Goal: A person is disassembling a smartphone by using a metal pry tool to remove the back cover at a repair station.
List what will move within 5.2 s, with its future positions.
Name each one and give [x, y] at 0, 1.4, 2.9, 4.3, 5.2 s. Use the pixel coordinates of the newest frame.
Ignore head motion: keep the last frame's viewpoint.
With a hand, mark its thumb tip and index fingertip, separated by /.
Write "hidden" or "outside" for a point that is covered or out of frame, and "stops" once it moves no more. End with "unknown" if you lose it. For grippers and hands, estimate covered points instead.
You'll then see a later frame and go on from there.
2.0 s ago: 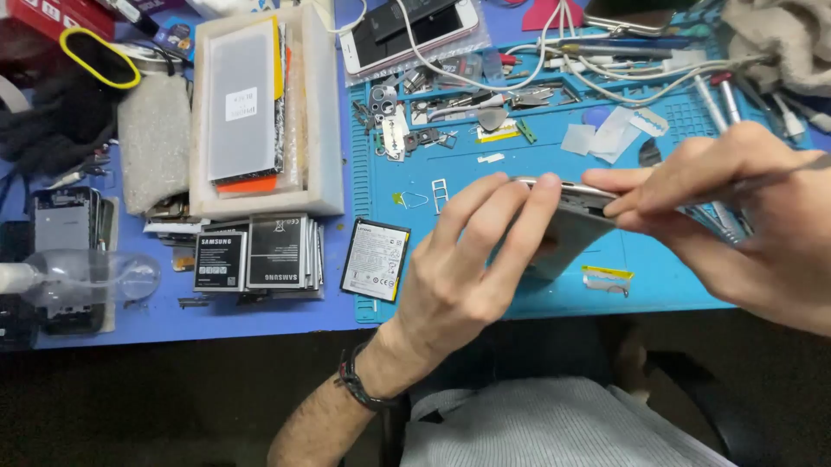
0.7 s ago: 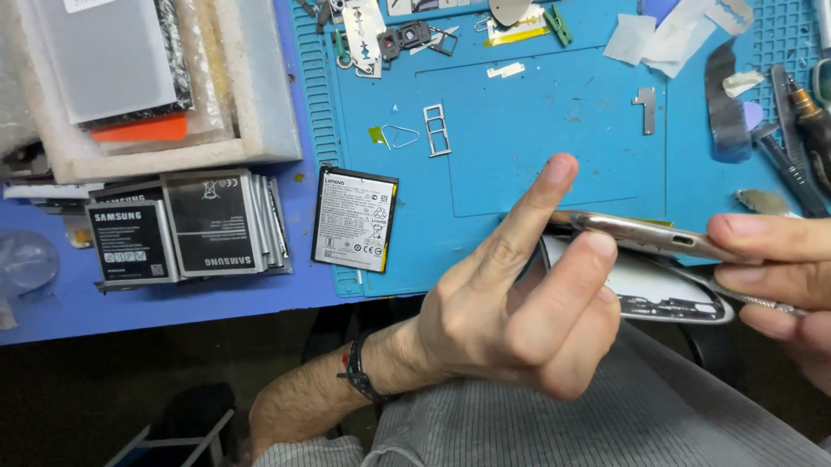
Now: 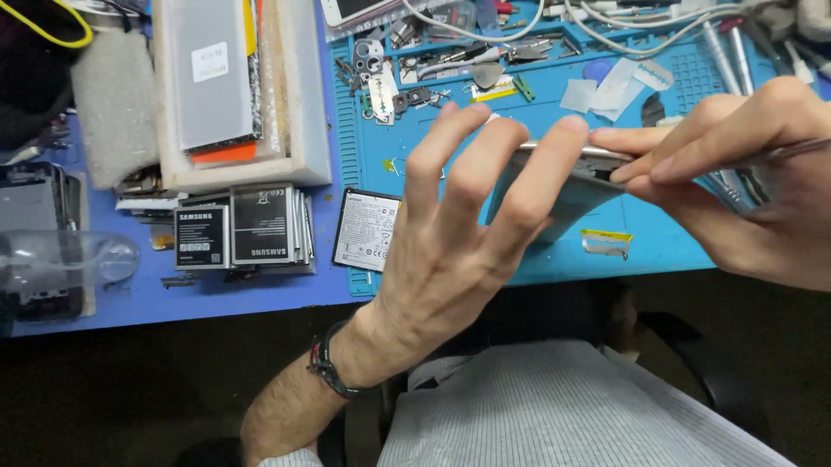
silver smartphone with loose back cover: [569, 185] [569, 188] [575, 201] stops
metal pry tool: [753, 158] [750, 48] [731, 80] [734, 82] [725, 67]
left hand: [562, 155]/[573, 130] [501, 157]/[561, 131] [561, 107]/[575, 129] [576, 102]/[581, 128] [584, 99]/[589, 118]
right hand: [634, 181]/[652, 173] [623, 119]/[647, 102] [628, 130]/[661, 99] [657, 119]/[682, 89] [650, 103]/[678, 71]

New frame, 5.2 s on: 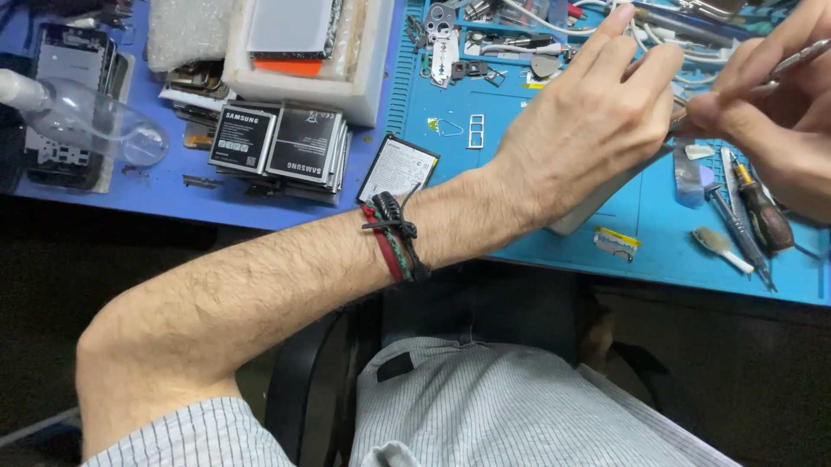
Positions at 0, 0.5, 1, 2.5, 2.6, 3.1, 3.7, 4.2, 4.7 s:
metal pry tool: [773, 75] [776, 74] [772, 84] [768, 80] [766, 91] [765, 93] [762, 101] [758, 107] [778, 98]
left hand: [646, 73]/[642, 97] [641, 75]/[648, 91] [646, 75]/[646, 94] [636, 74]/[631, 101] [634, 73]/[634, 94] [634, 71]/[629, 97] [628, 73]/[626, 98] [624, 70]/[621, 105] [629, 79]/[626, 104]
right hand: [696, 100]/[731, 71] [706, 87]/[721, 75] [705, 100]/[732, 90] [684, 98]/[730, 69] [673, 101]/[712, 86] [671, 96]/[710, 85] [664, 112]/[711, 104] [667, 121]/[710, 106] [667, 106]/[718, 106]

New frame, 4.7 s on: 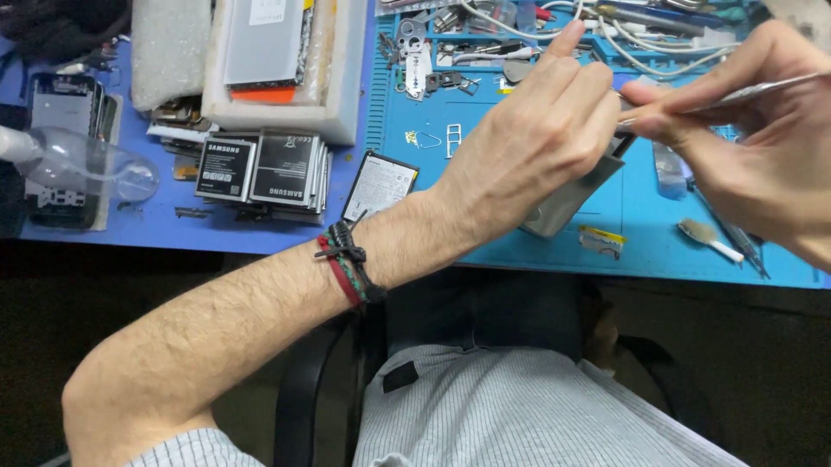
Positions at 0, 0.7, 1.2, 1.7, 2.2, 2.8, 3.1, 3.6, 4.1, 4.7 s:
silver smartphone with loose back cover: [578, 176] [591, 163] [618, 153] [626, 138] [619, 147] [612, 145] stops
metal pry tool: [734, 99] [742, 93] [737, 114] [694, 146] [693, 156] [687, 160] [692, 148] [673, 166] [678, 153] [692, 155]
left hand: [586, 90]/[588, 113] [573, 79]/[573, 130] [592, 94]/[587, 138] [602, 118]/[566, 157] [594, 128]/[561, 169] [588, 129]/[558, 166] [591, 127]/[562, 169] [594, 125]/[564, 166] [591, 130]/[564, 172] [591, 135]/[560, 172]
right hand: [628, 112]/[676, 110] [629, 115]/[671, 116] [635, 128]/[674, 132] [636, 141]/[668, 140] [637, 160]/[674, 151] [627, 142]/[654, 148] [629, 153]/[665, 145] [636, 158]/[650, 150] [636, 147]/[650, 143] [629, 143]/[653, 139]

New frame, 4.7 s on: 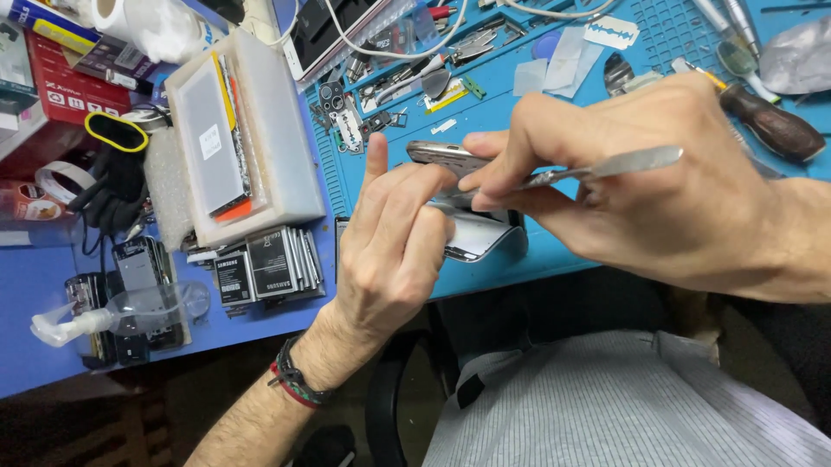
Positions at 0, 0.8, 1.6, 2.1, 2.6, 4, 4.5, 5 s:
silver smartphone with loose back cover: [466, 202] [454, 206] [455, 199] [453, 196] [455, 198] [454, 221] [448, 221] [448, 213]
metal pry tool: [556, 176] [535, 197] [559, 168] [544, 177] [578, 134] [765, 75] [623, 130] [623, 130]
left hand: [431, 202]/[432, 238] [421, 212]/[429, 236] [419, 210]/[430, 239] [413, 205]/[427, 232] [412, 203]/[426, 231] [389, 177]/[425, 199] [407, 173]/[432, 191] [415, 173]/[430, 171]
right hand: [488, 183]/[497, 182] [478, 200]/[487, 211] [490, 177]/[506, 173] [486, 185]/[494, 201] [478, 189]/[509, 175] [757, 116]/[818, 96] [602, 186]/[604, 107] [476, 172]/[455, 169]

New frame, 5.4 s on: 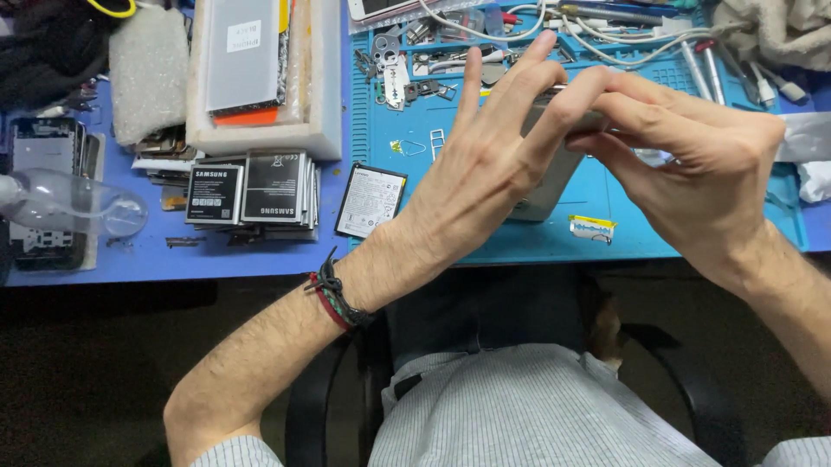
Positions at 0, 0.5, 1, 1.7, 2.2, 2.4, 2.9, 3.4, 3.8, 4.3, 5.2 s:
silver smartphone with loose back cover: [545, 156] [548, 143] [552, 183] [512, 232] [507, 245] [505, 243] [507, 222] [516, 185] [487, 164] [517, 198] [579, 205]
left hand: [551, 123]/[602, 79] [566, 215]/[493, 137] [504, 259]/[509, 158] [465, 260]/[492, 206] [465, 278]/[504, 207] [458, 268]/[501, 206] [460, 249]/[499, 181] [497, 226]/[446, 89] [418, 167]/[501, 115] [447, 144]/[575, 180] [539, 192]/[517, 141]
right hand: [578, 119]/[584, 109] [585, 123]/[603, 84] [613, 205]/[627, 151] [569, 255]/[582, 220] [552, 288]/[541, 213] [553, 280]/[536, 216] [548, 250]/[549, 187] [535, 253]/[575, 179] [499, 238]/[552, 169] [605, 190]/[576, 115] [585, 218]/[579, 116]

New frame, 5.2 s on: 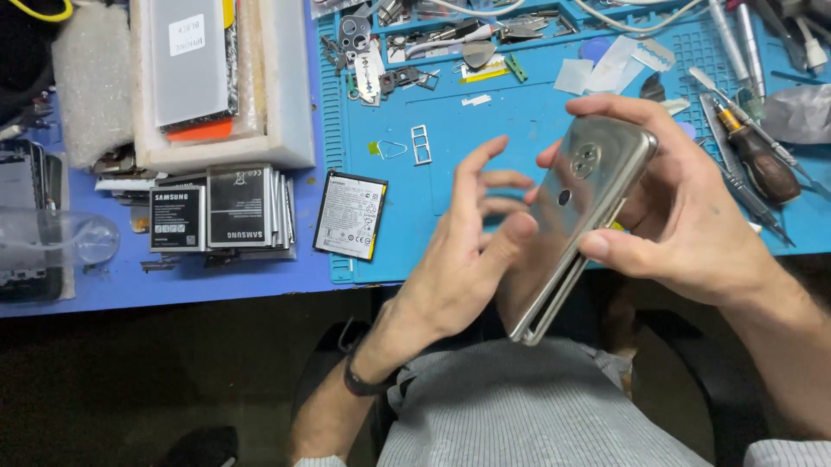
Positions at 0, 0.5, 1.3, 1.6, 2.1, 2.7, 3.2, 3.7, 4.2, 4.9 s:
silver smartphone with loose back cover: [578, 223] [593, 173] [589, 216] [549, 187] [508, 159] [515, 246] [513, 242] [516, 240] [529, 226] [531, 227]
small yellow and white adhesive strip: [598, 228] [598, 228] [598, 228] [598, 228] [594, 225] [548, 87] [472, 70] [481, 61] [481, 61] hidden
left hand: [523, 225]/[505, 143] [576, 207]/[596, 155] [564, 205]/[581, 206] [534, 179]/[550, 166] [477, 153]/[494, 141] [598, 223]/[568, 238] [565, 221]/[568, 237] [608, 214]/[564, 249] [565, 206]/[583, 206] [558, 199]/[598, 176]
right hand: [585, 243]/[577, 111] [552, 226]/[586, 123] [565, 295]/[595, 173] [617, 287]/[635, 148] [586, 239]/[608, 211] [550, 99]/[572, 76] [471, 56]/[490, 62] [628, 78]/[626, 65] [607, 218]/[633, 208] [611, 232]/[635, 225]

